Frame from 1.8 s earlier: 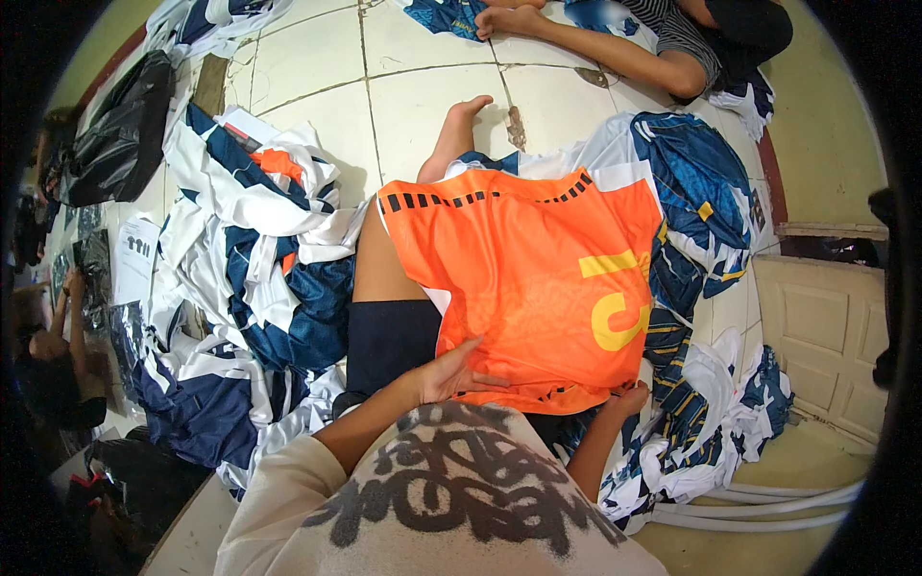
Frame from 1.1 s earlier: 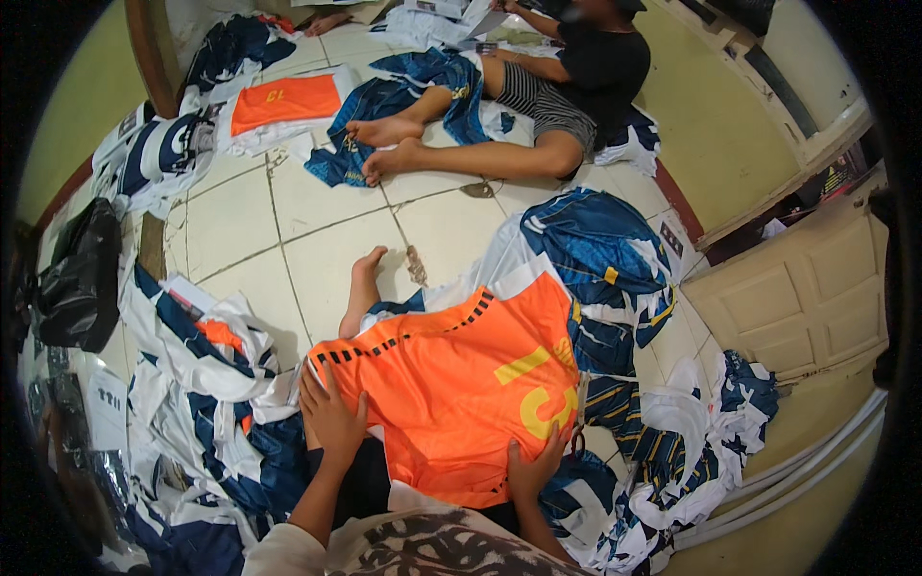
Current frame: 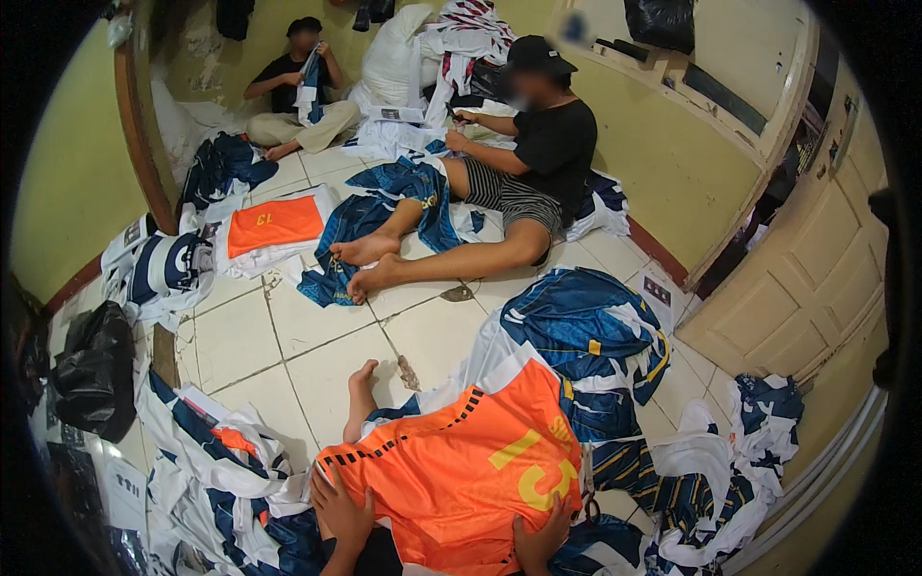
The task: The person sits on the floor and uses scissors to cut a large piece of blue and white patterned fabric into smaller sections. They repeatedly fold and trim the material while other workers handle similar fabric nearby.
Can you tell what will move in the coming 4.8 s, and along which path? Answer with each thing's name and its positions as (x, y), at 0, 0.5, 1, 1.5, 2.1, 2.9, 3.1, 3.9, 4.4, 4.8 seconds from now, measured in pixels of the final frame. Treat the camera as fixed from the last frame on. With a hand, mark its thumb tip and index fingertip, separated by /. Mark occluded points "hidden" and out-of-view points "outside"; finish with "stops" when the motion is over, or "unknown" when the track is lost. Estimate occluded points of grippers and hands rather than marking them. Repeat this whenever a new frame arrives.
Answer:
orange number 13 jersey panel: (461, 475) (460, 471) (458, 472) (459, 472) (463, 472) (461, 465) (462, 466) (476, 462) (427, 536) (441, 546)
left hand: (368, 493)/(329, 466) (369, 492)/(329, 465) (368, 492)/(329, 466) (367, 493)/(329, 466) (361, 489)/(339, 465) (365, 491)/(341, 465) (366, 491)/(341, 465) (364, 491)/(356, 474) (458, 571)/(452, 528) (436, 543)/(442, 516)
right hand: (515, 520)/(559, 495) (516, 522)/(559, 496) (515, 522)/(558, 497) (517, 521)/(557, 497) (549, 511)/(557, 494) (550, 507)/(562, 494) (550, 508)/(562, 495) (572, 496)/(570, 494) (435, 575)/(431, 549) (442, 568)/(435, 522)

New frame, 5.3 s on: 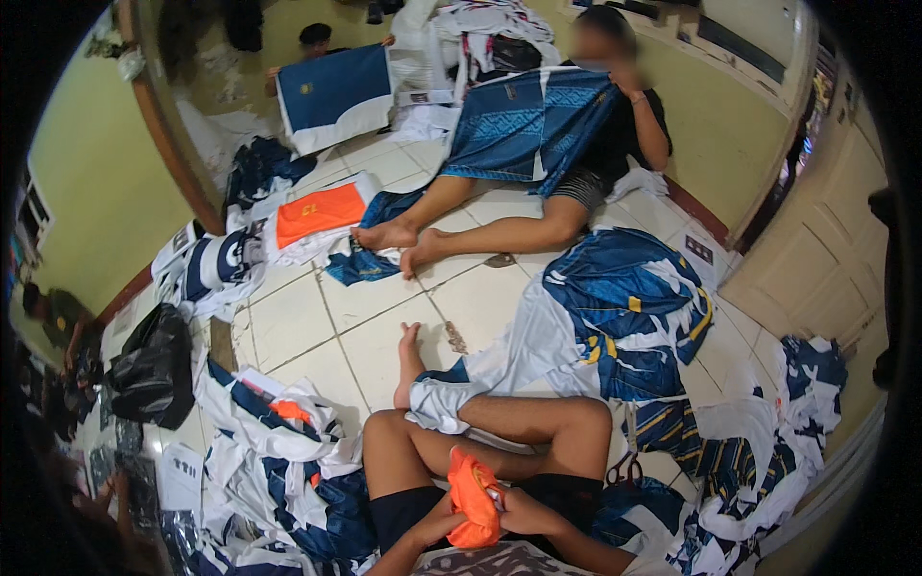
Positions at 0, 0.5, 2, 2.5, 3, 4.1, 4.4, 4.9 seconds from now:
orange number 13 jersey panel: (473, 498) (399, 454) (295, 357) (313, 284) stops
large blue and white patterned fabric: (295, 472) (295, 472) (295, 472) (295, 472) (298, 478) (402, 487) (386, 511) (403, 484)
left hand: (476, 514)/(472, 479) (400, 462)/(386, 451) (298, 374)/(280, 359) (399, 480)/(388, 457) (321, 468)/(313, 460) (381, 529)/(347, 503) (339, 508)/(306, 482) (354, 520)/(338, 483)
right hand: (481, 512)/(478, 494) (486, 497)/(477, 474) (762, 403)/(795, 373) (614, 532)/(640, 514) (597, 461)/(605, 452) (447, 529)/(451, 506) (438, 572)/(428, 537) (447, 545)/(448, 535)

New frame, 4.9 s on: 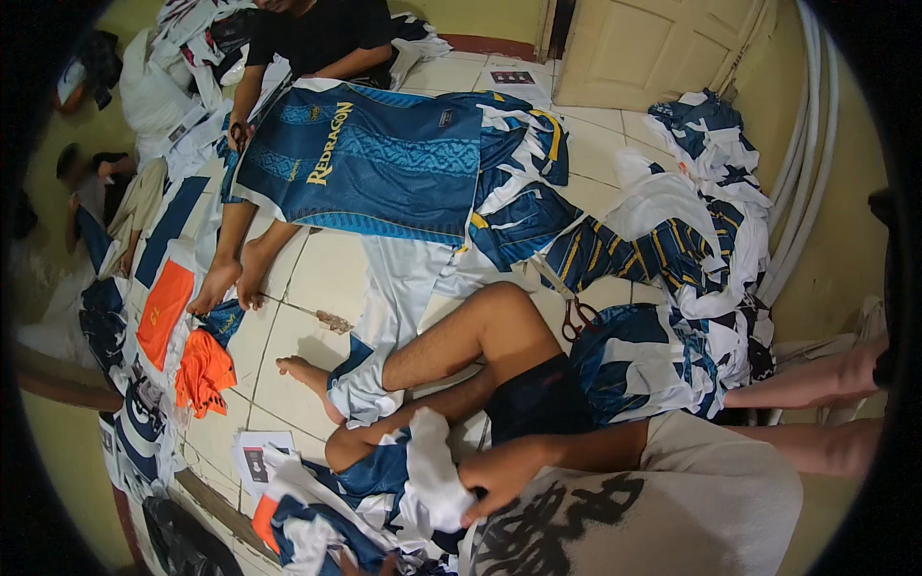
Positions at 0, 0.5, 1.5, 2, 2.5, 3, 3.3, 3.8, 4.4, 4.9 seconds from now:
large blue and white patterned fabric: (396, 482) (406, 464) (422, 453) (421, 452) (394, 453) (359, 491) outside (535, 353) (429, 422) (452, 378)
pale white fabric piece: (411, 288) (395, 293) (430, 246) stops
navy fabric with yellow stripes: (619, 252) (619, 252) (624, 259) (657, 249) (641, 254) stops
left hand: (391, 546)/(351, 526) (421, 491)/(395, 483) (420, 483)/(390, 479) (415, 492)/(386, 486) (394, 493)/(374, 481) outside/(230, 568) outside/(172, 565) (407, 489)/(379, 481) outside/(190, 571) (476, 387)/(466, 370)
right hand: (466, 522)/(463, 506) (423, 326)/(390, 308) (528, 213)/(531, 215) (624, 261)/(621, 251) (472, 427)/(446, 371) (421, 321)/(421, 303) (534, 125)/(502, 142) (778, 30)/(768, 23) (543, 317)/(525, 289) (532, 352)/(530, 339)

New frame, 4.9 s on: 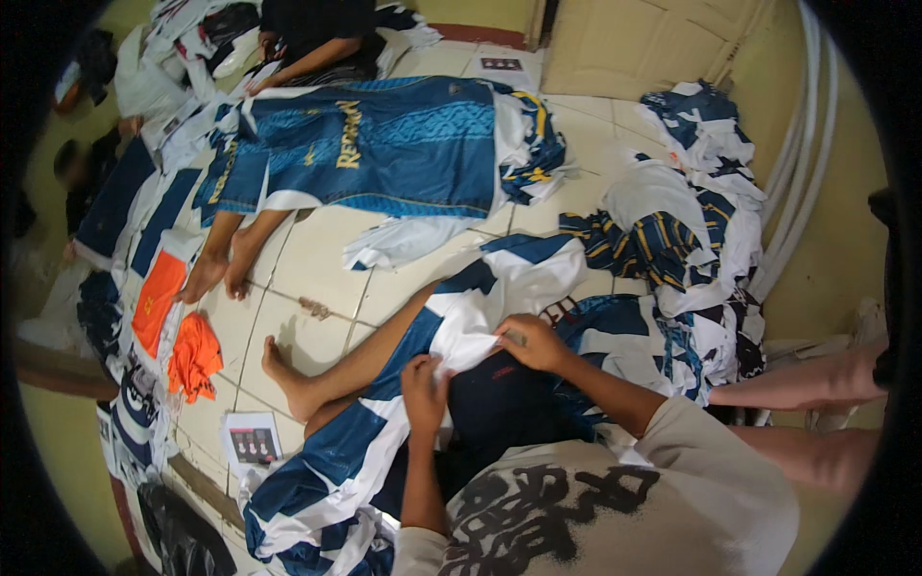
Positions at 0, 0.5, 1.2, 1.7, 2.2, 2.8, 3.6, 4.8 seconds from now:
large blue and white patterned fabric: (418, 367) (383, 444) (319, 468) (305, 531) (328, 494) (260, 358) (364, 376) (346, 397)
red-handled scissors: (556, 308) (556, 308) (556, 308) (556, 308) (556, 308) (556, 308) (546, 288) (509, 411)
left hand: (445, 377)/(435, 359) (225, 541)/(204, 529) (324, 359)/(261, 349) unknown
right hand: (502, 344)/(500, 331) (506, 388)/(496, 361) (423, 291)/(420, 282) (323, 491)/(295, 463) (364, 327)/(356, 321) (451, 117)/(450, 101) (546, 310)/(556, 300) (561, 402)/(544, 440)

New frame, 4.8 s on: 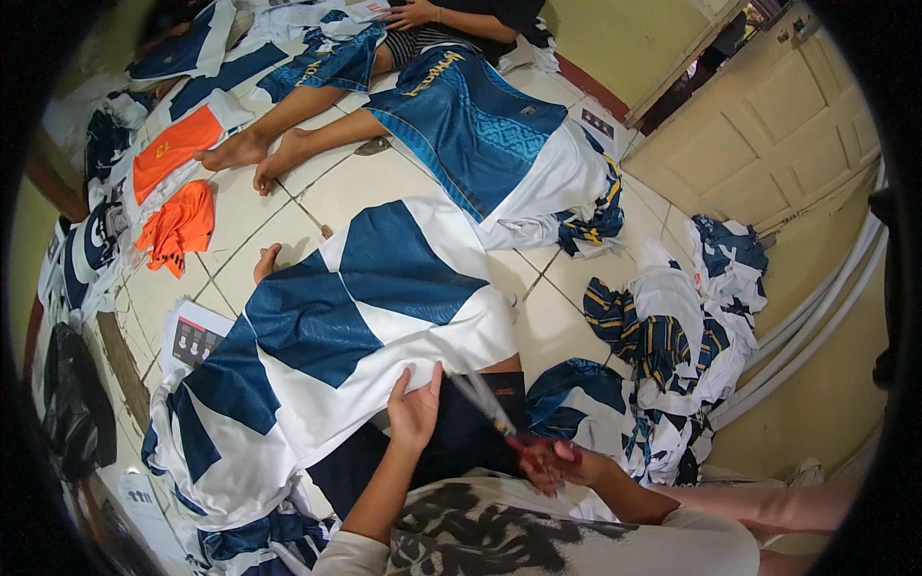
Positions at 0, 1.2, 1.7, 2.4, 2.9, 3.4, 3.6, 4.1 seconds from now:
large blue and white patterned fabric: (339, 346) (330, 380) (332, 393) (332, 405) (345, 405) (332, 397) (327, 399) (353, 318)
red-handled scissors: (507, 429) (452, 372) (424, 335) (410, 282) (414, 237) (424, 457) (456, 419) (633, 159)
left hand: (404, 370)/(413, 354) (465, 418)/(478, 400) (492, 432)/(502, 402) (520, 467)/(538, 446) (524, 474)/(538, 460) (487, 463)/(506, 466) (422, 458)/(427, 456) (115, 433)/(123, 401)
right hand: (565, 437)/(524, 468) (441, 365)/(447, 391) (419, 331)/(434, 360) (404, 276)/(412, 306) (405, 238)/(417, 265) (470, 480)/(459, 465) (495, 458)/(484, 433) (608, 208)/(612, 189)

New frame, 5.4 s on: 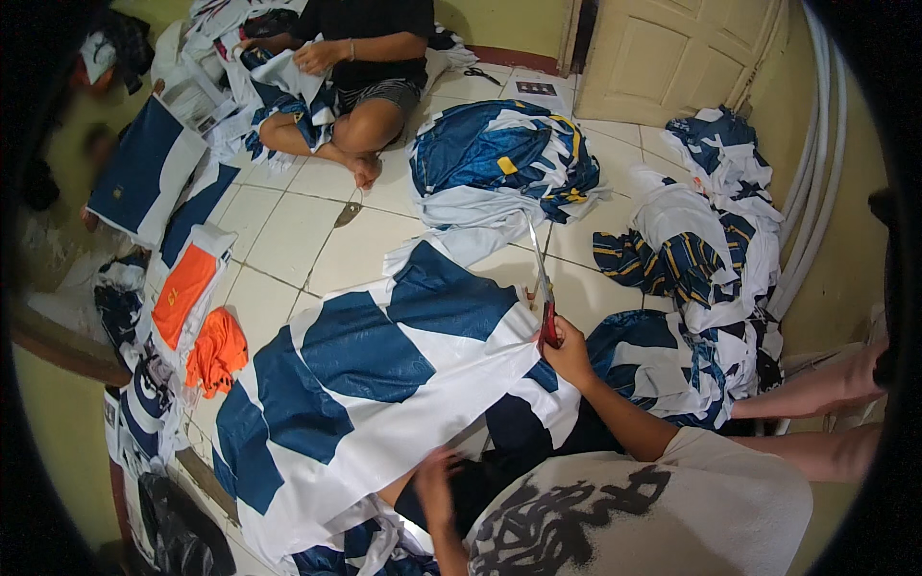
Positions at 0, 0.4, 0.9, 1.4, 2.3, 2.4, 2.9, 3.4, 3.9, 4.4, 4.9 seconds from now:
large blue and white patterned fabric: (367, 382) (371, 387) (364, 394) (362, 403) (377, 421) (375, 419) (380, 423) (390, 408) (390, 423) (375, 440) (301, 308)
red-handled scissors: (546, 295) (541, 303) (537, 440) (533, 432) (482, 352) (477, 341) (470, 324) (446, 279) (435, 287) (492, 359) (496, 45)
left hand: (431, 467)/(437, 462) (459, 400)/(465, 393) (441, 375)/(458, 362) (475, 399)/(503, 373) (554, 400)/(562, 382) (563, 406)/(572, 384) (576, 417)/(592, 385) (604, 436)/(626, 411) (599, 432)/(609, 411) (447, 461)/(472, 431) (152, 462)/(154, 447)
right hand: (542, 341)/(541, 331) (542, 342)/(546, 332) (566, 440)/(562, 465) (531, 429)/(548, 452) (481, 346)/(502, 372) (479, 338)/(499, 365) (461, 322)/(485, 346) (430, 270)/(455, 292) (423, 301)/(442, 317) (533, 382)/(524, 369) (484, 99)/(498, 80)

